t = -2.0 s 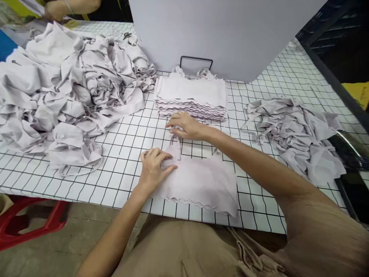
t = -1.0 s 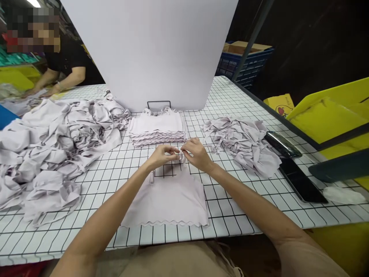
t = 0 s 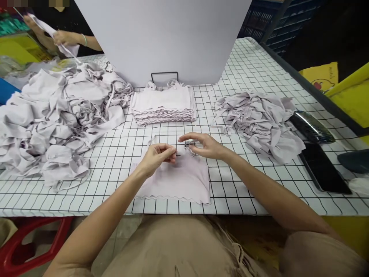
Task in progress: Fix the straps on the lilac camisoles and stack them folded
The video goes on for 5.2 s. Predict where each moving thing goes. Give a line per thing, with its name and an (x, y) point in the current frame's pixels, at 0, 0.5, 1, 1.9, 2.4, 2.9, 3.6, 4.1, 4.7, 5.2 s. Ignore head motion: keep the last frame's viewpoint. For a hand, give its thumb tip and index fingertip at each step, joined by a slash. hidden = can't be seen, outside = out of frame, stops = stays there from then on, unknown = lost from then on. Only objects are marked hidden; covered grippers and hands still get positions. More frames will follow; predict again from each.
left hand: (179, 148)/(175, 154) (178, 142)/(180, 141) (184, 133)/(187, 139) (180, 149)/(178, 151) (180, 166)/(177, 164) (184, 168)/(183, 168) (184, 168)/(183, 170) stops
right hand: (191, 145)/(180, 140) (189, 132)/(182, 128) (189, 128)/(186, 131) (178, 149)/(178, 152) (184, 155)/(184, 157) (185, 161)/(186, 165) (183, 163)/(185, 168) (183, 164)/(185, 168) (185, 162)/(187, 169) (185, 162)/(189, 171)

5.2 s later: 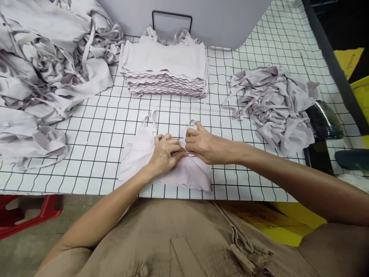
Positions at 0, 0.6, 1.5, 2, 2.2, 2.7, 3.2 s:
lilac camisole: (171, 169) (176, 161) (171, 164) stops
lilac camisole: hidden hidden outside hidden hidden (247, 126) (130, 75)
left hand: (187, 152)/(184, 157) (181, 153)/(185, 139) (159, 152)/(165, 137) (260, 148)/(250, 132) (353, 142)/(310, 46) unknown
right hand: (189, 147)/(193, 156) (192, 111)/(188, 112) unknown

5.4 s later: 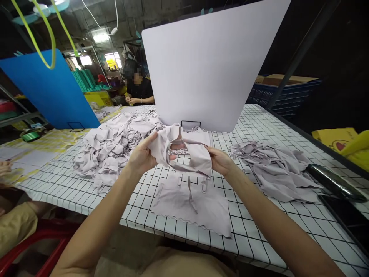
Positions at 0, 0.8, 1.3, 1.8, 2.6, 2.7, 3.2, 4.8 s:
lilac camisole: (182, 150) (178, 161) (175, 162) (171, 144) (175, 137) (175, 137) (194, 152) hidden
left hand: (159, 131)/(174, 131) (175, 144)/(185, 148) (168, 145)/(167, 150) (145, 125)/(143, 129) (144, 113)/(144, 111) (146, 117)/(144, 117) (164, 150)/(167, 147) unknown
right hand: (201, 147)/(195, 144) (201, 143)/(200, 147) (189, 145)/(188, 151) (217, 139)/(223, 146) (197, 129)/(201, 134) (200, 123)/(206, 131) (203, 117)/(201, 124) (194, 191)/(197, 198)

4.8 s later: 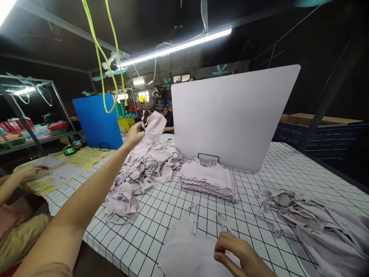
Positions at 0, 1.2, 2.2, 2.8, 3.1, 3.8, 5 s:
lilac camisole: hidden (333, 262) (261, 191) (204, 201) (202, 196) (198, 189) (192, 193)
right hand: (213, 251)/(217, 263) (304, 238)/(303, 241) unknown

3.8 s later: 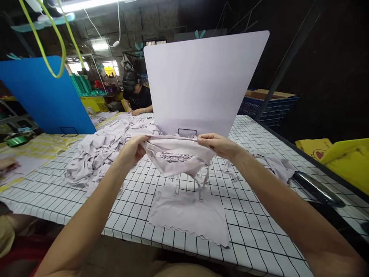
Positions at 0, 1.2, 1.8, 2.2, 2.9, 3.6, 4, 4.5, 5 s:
lilac camisole: (179, 155) (173, 159) (184, 151) (189, 143) (189, 139) (167, 155) (179, 143) (192, 137) (192, 123)
left hand: (151, 137)/(149, 139) (162, 147)/(159, 150) (178, 139)/(175, 140) (164, 145)/(160, 146) (151, 129)/(149, 132) (176, 137)/(167, 139) (157, 131)/(150, 137) (157, 130)/(153, 132) (161, 114)/(158, 111)
right hand: (195, 140)/(202, 148) (174, 136)/(177, 138) (190, 118)/(192, 125) (212, 112)/(215, 118) (227, 110)/(228, 115) (186, 132)/(181, 129) (202, 115)/(205, 117) (228, 116)/(230, 116) (221, 118)/(226, 118)

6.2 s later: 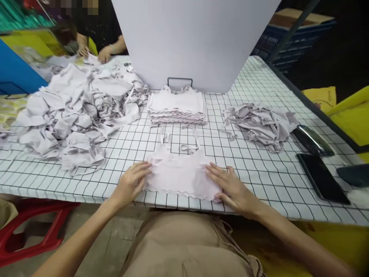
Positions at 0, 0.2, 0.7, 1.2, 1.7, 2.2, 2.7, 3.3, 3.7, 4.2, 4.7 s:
left hand: (145, 173)/(156, 170) (149, 141)/(151, 140) (159, 135)/(160, 136) (162, 135)/(164, 136) (165, 141)/(171, 142) (166, 151)/(165, 153) (156, 151)/(157, 150) (171, 153)/(171, 148) (170, 153)/(169, 155) (170, 163)/(168, 158) (173, 163)/(169, 162)
right hand: (210, 192)/(202, 170) (190, 143)/(184, 141) (161, 129)/(162, 132) (174, 126)/(180, 132) (162, 153)/(166, 156) (164, 146)/(167, 147) (166, 143)/(168, 145) (165, 141)/(170, 146) (168, 151)/(163, 142) (170, 151)/(170, 153) (174, 155)/(175, 158)

